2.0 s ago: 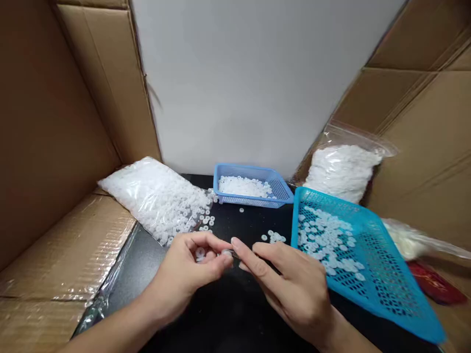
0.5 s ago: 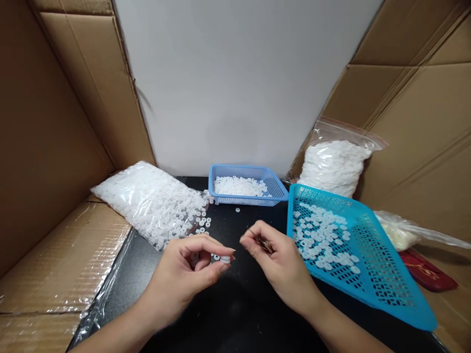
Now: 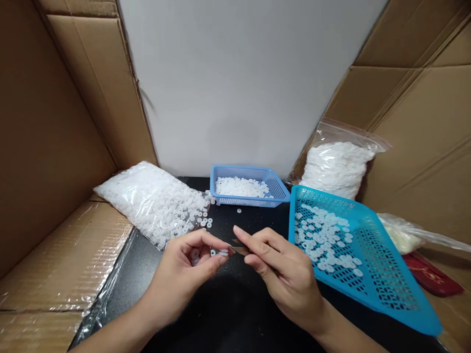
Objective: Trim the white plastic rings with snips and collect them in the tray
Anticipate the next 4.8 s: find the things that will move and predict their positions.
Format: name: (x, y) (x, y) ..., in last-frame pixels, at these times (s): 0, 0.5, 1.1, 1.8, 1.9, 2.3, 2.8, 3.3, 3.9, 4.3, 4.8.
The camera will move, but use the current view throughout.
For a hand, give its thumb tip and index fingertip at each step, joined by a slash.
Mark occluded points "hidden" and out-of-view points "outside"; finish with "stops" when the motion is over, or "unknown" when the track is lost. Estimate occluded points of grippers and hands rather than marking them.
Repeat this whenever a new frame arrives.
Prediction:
metal thread snips: (244, 251) (237, 257) (253, 249) (267, 240) (266, 238) (267, 276) (271, 255) (245, 244) (238, 251) hidden hidden
small bunch of white plastic rings: (224, 253) (224, 254) (225, 257) (226, 258) (224, 253) (226, 251) (228, 249) (221, 242) (223, 245) (224, 250) (225, 254)
left hand: (230, 252)/(229, 253) (231, 257)/(231, 253) (235, 261)/(233, 260) (234, 262)/(233, 259) (232, 256)/(233, 251) (237, 255)/(238, 250) (232, 248)/(232, 242) (226, 238)/(222, 241) (230, 246)/(230, 240) (234, 250)/(234, 247) (235, 253)/(235, 254)
right hand: (248, 253)/(232, 226) (243, 257)/(224, 238) (245, 260)/(226, 238) (247, 232)/(247, 245) (250, 231)/(242, 225) (238, 263)/(230, 268) (244, 240)/(241, 249) (248, 247)/(238, 218) (247, 250)/(227, 231) (249, 253)/(225, 236) (251, 254)/(228, 242)

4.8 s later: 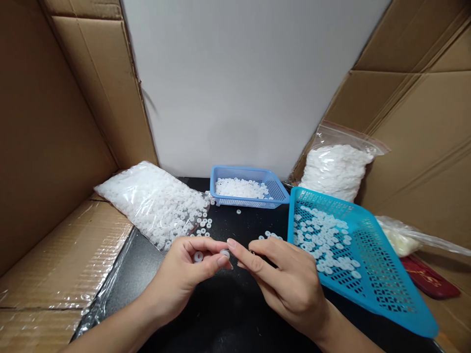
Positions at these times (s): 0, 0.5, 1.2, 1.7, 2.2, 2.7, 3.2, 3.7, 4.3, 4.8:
metal thread snips: hidden hidden (251, 242) (250, 227) (250, 244) (246, 242) (255, 233) (243, 242) (255, 180) (244, 208)
small bunch of white plastic rings: (224, 254) (228, 257) (237, 249) (236, 236) (213, 248) (223, 246) (217, 246) (219, 253) (210, 198) hidden
left hand: (234, 253)/(234, 254) (236, 259)/(239, 251) (232, 245)/(235, 239) (209, 235)/(221, 228) (194, 218)/(221, 223) (222, 245)/(227, 228) (230, 247)/(218, 234) (226, 250)/(224, 233) (211, 198)/(210, 203) (203, 223)/(204, 231)
right hand: (251, 255)/(227, 242) (253, 242)/(234, 225) (236, 241)/(234, 252) (233, 226)/(236, 238) (235, 237)/(235, 247) (230, 243)/(224, 251) (237, 235)/(235, 242) (230, 248)/(229, 253) (236, 183)/(234, 183) (234, 181)/(235, 176)

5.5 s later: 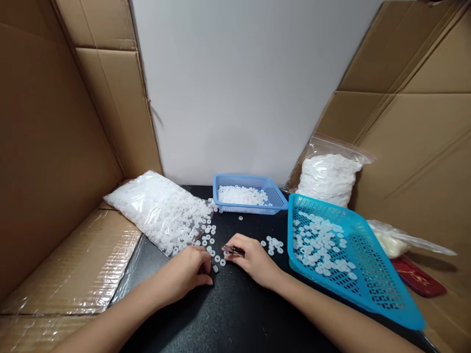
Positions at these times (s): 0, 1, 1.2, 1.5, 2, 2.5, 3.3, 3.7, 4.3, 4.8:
metal thread snips: (235, 252) (238, 250) (245, 249) (248, 257) (246, 257) (248, 254) (240, 267) (239, 271) (252, 274) (251, 277)
stack of white plastic rings: (219, 260) (221, 251) (226, 257) (229, 262) (230, 264) (230, 258) (226, 257) (223, 261) (234, 263) (234, 271)
left hand: (210, 285)/(207, 281) (213, 266)/(209, 255) (230, 270)/(222, 250) (235, 275)/(227, 254) (237, 277)/(233, 249) (235, 256)/(231, 239) (228, 242)/(231, 254) (228, 246)/(228, 255) (242, 270)/(233, 241) (238, 263)/(238, 241)
right hand: (225, 257)/(224, 258) (218, 253)/(224, 249) (227, 255)/(231, 251) (228, 263)/(234, 259) (229, 268)/(237, 264) (231, 258)/(238, 260) (227, 264)/(222, 250) (226, 267)/(219, 251) (227, 281)/(233, 257) (228, 289)/(231, 260)

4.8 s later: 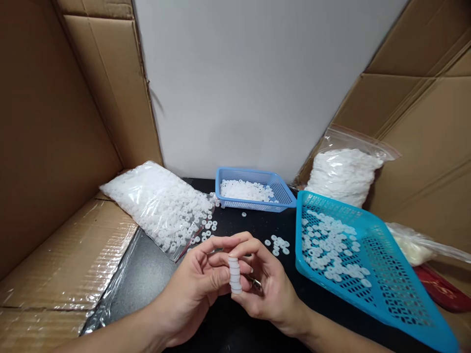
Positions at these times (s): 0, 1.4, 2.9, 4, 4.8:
stack of white plastic rings: (235, 275) (236, 284) (236, 285) (237, 278) (237, 282)
left hand: (240, 268)/(241, 241) (241, 271)/(239, 248) (242, 270)/(242, 252) (243, 279)/(243, 241) (243, 276)/(242, 249)
right hand: (227, 296)/(231, 263) (228, 308)/(232, 269) (231, 310)/(233, 272) (230, 297)/(232, 265) (229, 303)/(234, 268)

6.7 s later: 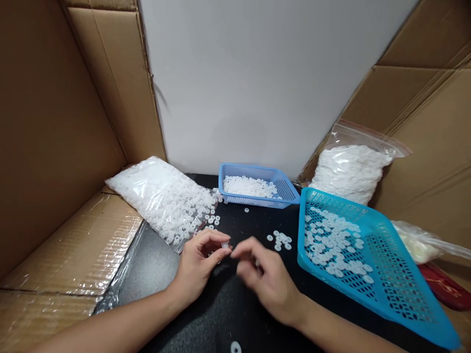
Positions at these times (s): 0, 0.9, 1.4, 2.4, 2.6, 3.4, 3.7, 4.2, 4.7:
metal thread snips: (257, 264) outside outside hidden hidden hidden hidden hidden hidden
stack of white plastic rings: (225, 246) (234, 246) (244, 290) hidden hidden hidden hidden hidden hidden
left hand: (232, 244)/(231, 240) (241, 251)/(237, 239) (248, 307)/(242, 289) unknown
right hand: (228, 266)/(227, 264) outside outside unknown

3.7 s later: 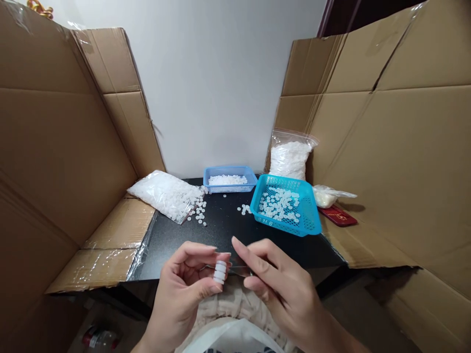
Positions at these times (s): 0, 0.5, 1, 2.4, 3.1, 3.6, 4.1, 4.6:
metal thread snips: (243, 271) (233, 278) (232, 280) (234, 280) (239, 261) (236, 270) (236, 264) (223, 276)
stack of white plastic rings: (220, 273) (222, 276) (222, 280) (220, 282) hidden hidden (212, 271) (211, 273)
left hand: (226, 281)/(213, 253) (229, 287)/(215, 268) (229, 291)/(217, 271) (227, 288)/(216, 272) (219, 279)/(219, 267) (226, 276)/(219, 230) (213, 271)/(201, 230) (214, 275)/(195, 234)
right hand: (251, 280)/(236, 237) (249, 285)/(235, 262) (252, 285)/(232, 263) (256, 285)/(229, 268) (212, 271)/(220, 264) (218, 280)/(214, 275) (244, 269)/(227, 236) (239, 282)/(225, 261)

